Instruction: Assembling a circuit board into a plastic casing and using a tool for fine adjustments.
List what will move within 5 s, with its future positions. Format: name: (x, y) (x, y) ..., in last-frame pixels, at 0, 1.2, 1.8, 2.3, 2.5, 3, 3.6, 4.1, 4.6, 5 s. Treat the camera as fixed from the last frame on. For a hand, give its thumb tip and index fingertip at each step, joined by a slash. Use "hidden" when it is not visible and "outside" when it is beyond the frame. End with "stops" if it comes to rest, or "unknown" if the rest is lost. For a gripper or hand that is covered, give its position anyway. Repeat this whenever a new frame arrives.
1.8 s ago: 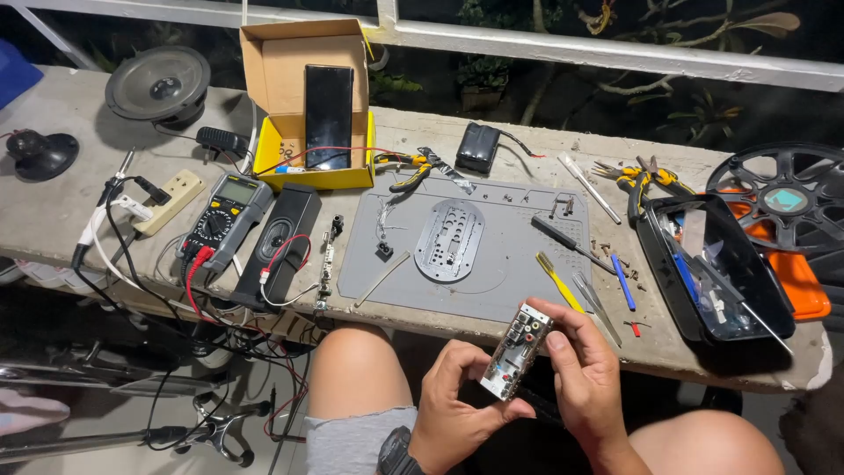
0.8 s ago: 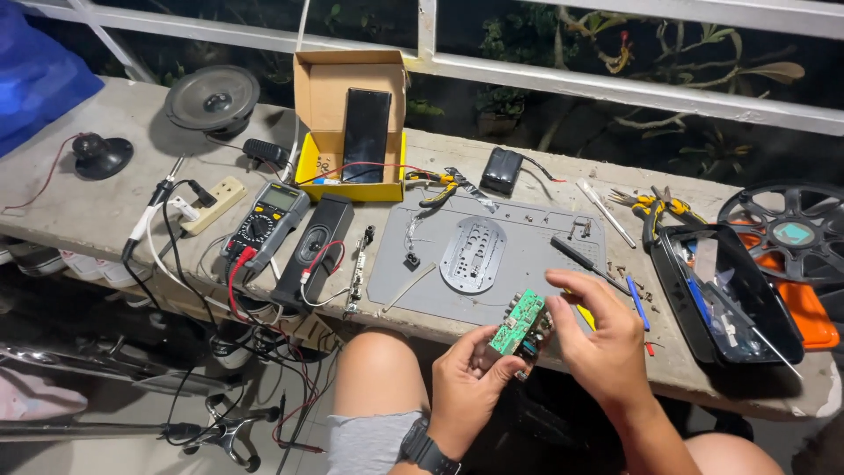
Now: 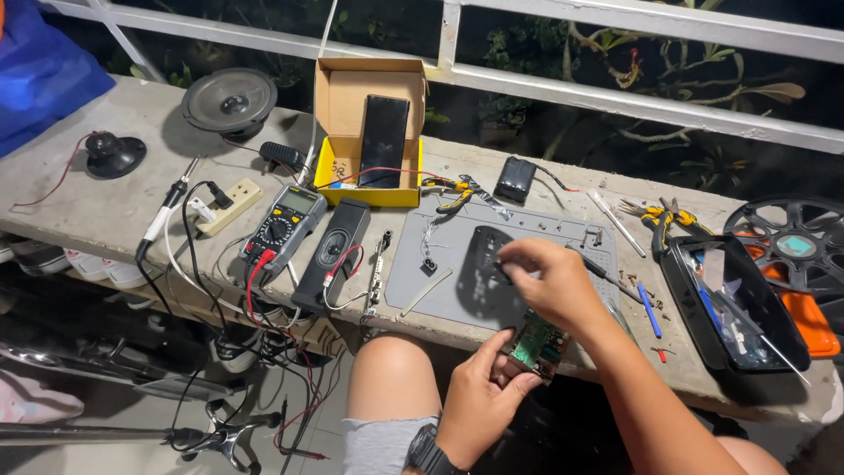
green and brown circuit board assembly: (539, 346) (559, 339) stops
black oval plastic faceplate: (491, 277) (584, 394) (584, 431) (599, 471) (600, 474) outside outside outside outside (586, 467)
left hand: (535, 379)/(514, 332) (622, 442)/(604, 372) (573, 439)/(588, 415) (580, 456)/(609, 447) (584, 461)/(611, 457) outside outside outside outside/(643, 450) (579, 467)/(597, 422)
right hand: (508, 269)/(499, 259) (608, 388)/(595, 376) (613, 413)/(609, 388) (609, 437)/(597, 399) (610, 446)/(596, 399) (609, 468)/(593, 404) (602, 474)/(588, 403) outside/(613, 398) (602, 469)/(630, 398) (593, 462)/(643, 399)

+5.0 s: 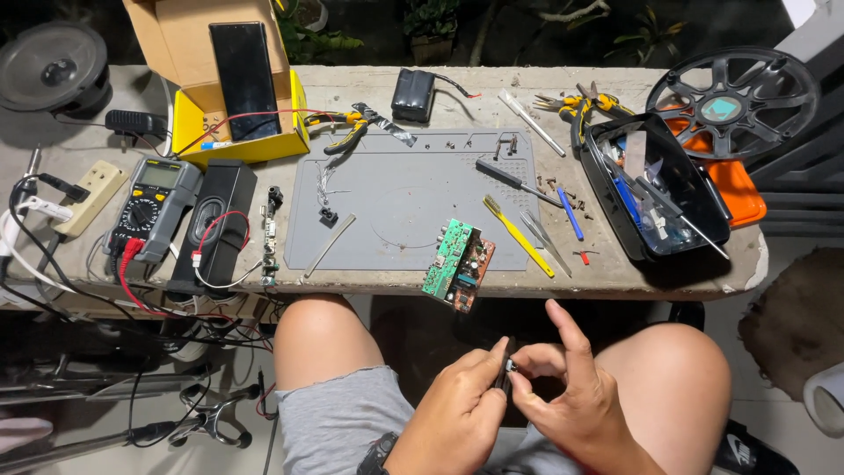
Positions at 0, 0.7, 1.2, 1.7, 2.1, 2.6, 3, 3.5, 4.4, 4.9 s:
black oval plastic faceplate: (502, 385) (497, 381) (496, 382) (497, 380) (494, 385) (485, 404) (489, 394) (492, 394) (488, 396) (495, 393)
left hand: (493, 388)/(515, 338) (495, 385)/(520, 384) (493, 382)/(522, 361) (491, 386)/(511, 359) (490, 381)/(518, 365) (486, 378)/(518, 365) (481, 368)/(499, 335) (491, 366)/(512, 341) (490, 366)/(510, 345) (491, 371)/(505, 340)
right hand: (516, 377)/(554, 307) (512, 379)/(532, 325) (513, 380)/(525, 325) (510, 384)/(515, 322) (509, 380)/(522, 325) (506, 380)/(516, 324) (521, 359)/(512, 343) (511, 364)/(505, 357) (510, 371)/(503, 357) (510, 372)/(509, 368)

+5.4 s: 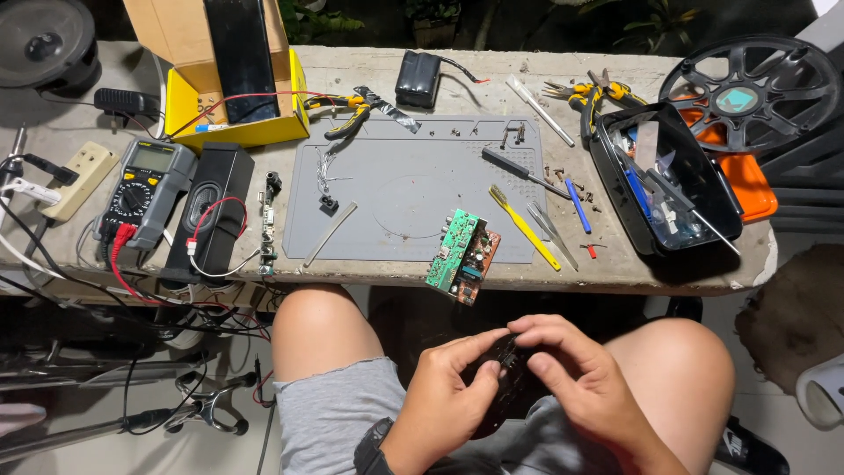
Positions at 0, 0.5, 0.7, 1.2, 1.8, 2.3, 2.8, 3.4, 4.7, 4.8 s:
black oval plastic faceplate: (504, 384) (499, 390) (500, 389) (498, 394) (492, 388) (456, 369) (443, 359) (458, 366) stops
left hand: (494, 365)/(513, 332) (474, 341)/(505, 328) (497, 342)/(509, 333) (489, 343)/(512, 335) (481, 335)/(500, 338) (470, 338)/(505, 328) (458, 347)/(498, 331) (474, 359)/(494, 362) (476, 357)/(511, 362) (469, 356)/(494, 367)
right hand: (534, 357)/(519, 346) (533, 354)/(520, 336) (543, 354)/(528, 322) (510, 373)/(509, 345) (507, 367)/(505, 349) (500, 370)/(497, 346) (491, 363)/(486, 348) (493, 349)/(499, 319) (504, 352)/(509, 307) (492, 374)/(509, 316)

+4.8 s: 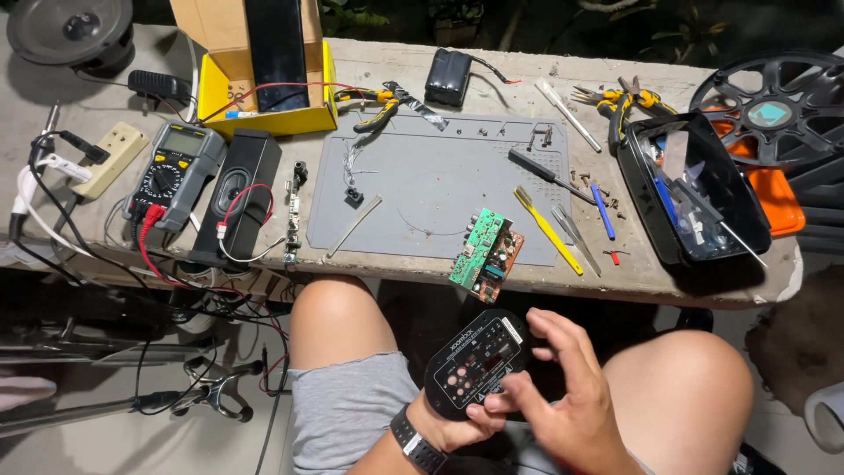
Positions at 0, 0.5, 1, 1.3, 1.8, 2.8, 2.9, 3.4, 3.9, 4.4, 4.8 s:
green and brown circuit board assembly: (485, 255) (485, 255) (485, 255) (485, 255) (485, 257) (424, 339) (427, 341) (427, 335) (463, 350) (470, 356) (471, 357)
black oval plastic faceplate: (476, 364) (511, 384) (538, 385) (601, 346) (625, 330) (553, 377) (542, 377) (550, 355) (538, 360) (513, 367) (505, 365)
left hand: (484, 357)/(510, 369) (508, 336)/(509, 349) (514, 330)/(518, 339) (473, 323)/(473, 315) (486, 293)/(452, 271) (428, 301)/(455, 302) (434, 302)/(458, 306) (427, 307)/(466, 306) (452, 307)/(466, 304) (462, 311)/(471, 310) (463, 312)/(471, 313)
right hand: (511, 376)/(530, 320) (491, 465)/(532, 326) (526, 474)/(553, 315) (640, 417)/(605, 263) (729, 366)/(592, 267) (634, 450)/(529, 299) (622, 453)/(524, 298) (632, 411)/(543, 277) (580, 422)/(546, 277) (528, 437)/(525, 291) (508, 439)/(517, 292)

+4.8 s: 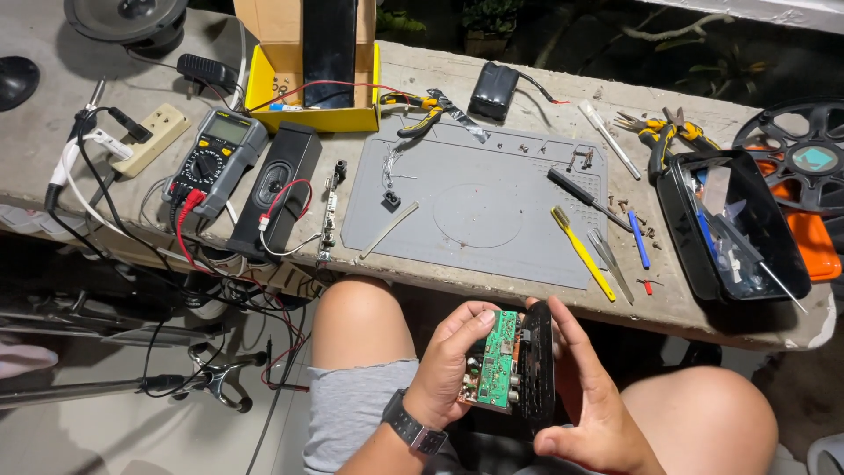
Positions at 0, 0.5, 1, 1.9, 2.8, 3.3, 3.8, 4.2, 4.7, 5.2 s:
green and brown circuit board assembly: (493, 360) (495, 359) (497, 360) (501, 360) (508, 361) (490, 358) (479, 375) stops
black oval plastic faceplate: (538, 369) (536, 367) (531, 367) (530, 369) (539, 368) (521, 366) (519, 368) stops
left hand: (492, 315)/(499, 317) (494, 315)/(501, 317) (498, 315)/(502, 318) (501, 316)/(504, 318) (506, 315)/(507, 319) stops
right hand: (543, 442)/(550, 300) (536, 442)/(547, 302) (529, 441)/(541, 301) (526, 442)/(539, 302) (545, 438)/(545, 301) (496, 439)/(552, 303) (485, 445)/(527, 316) (492, 451)/(527, 317) (488, 455)/(525, 316) (485, 457)/(526, 317)

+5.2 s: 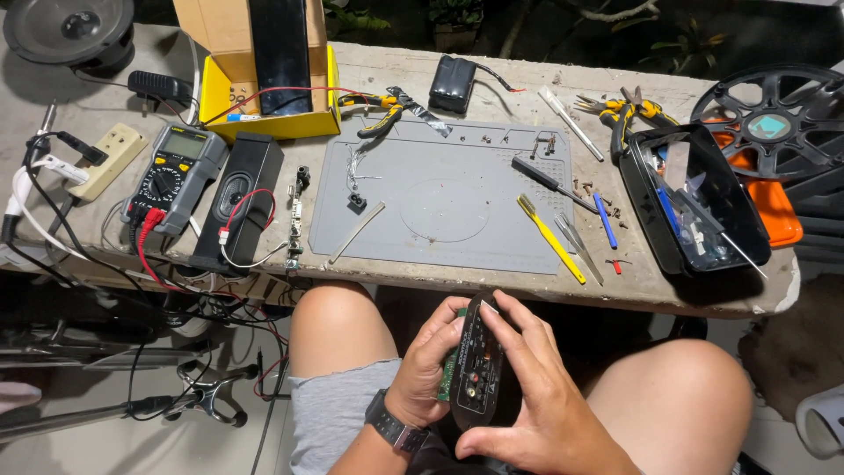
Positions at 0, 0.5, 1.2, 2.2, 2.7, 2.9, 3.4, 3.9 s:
green and brown circuit board assembly: (448, 375) hidden hidden hidden (468, 364) (465, 360) (470, 363) (473, 362)
black oval plastic faceplate: (477, 363) (461, 370) (461, 370) (475, 372) (497, 379) (532, 370) (580, 360) (564, 364)
right hand: (454, 454)/(485, 310) (452, 471)/(534, 309) (452, 459)/(512, 310) (456, 461)/(501, 311) (486, 473)/(528, 320) (537, 389)/(559, 308) (619, 457)/(593, 291) (589, 462)/(583, 294)

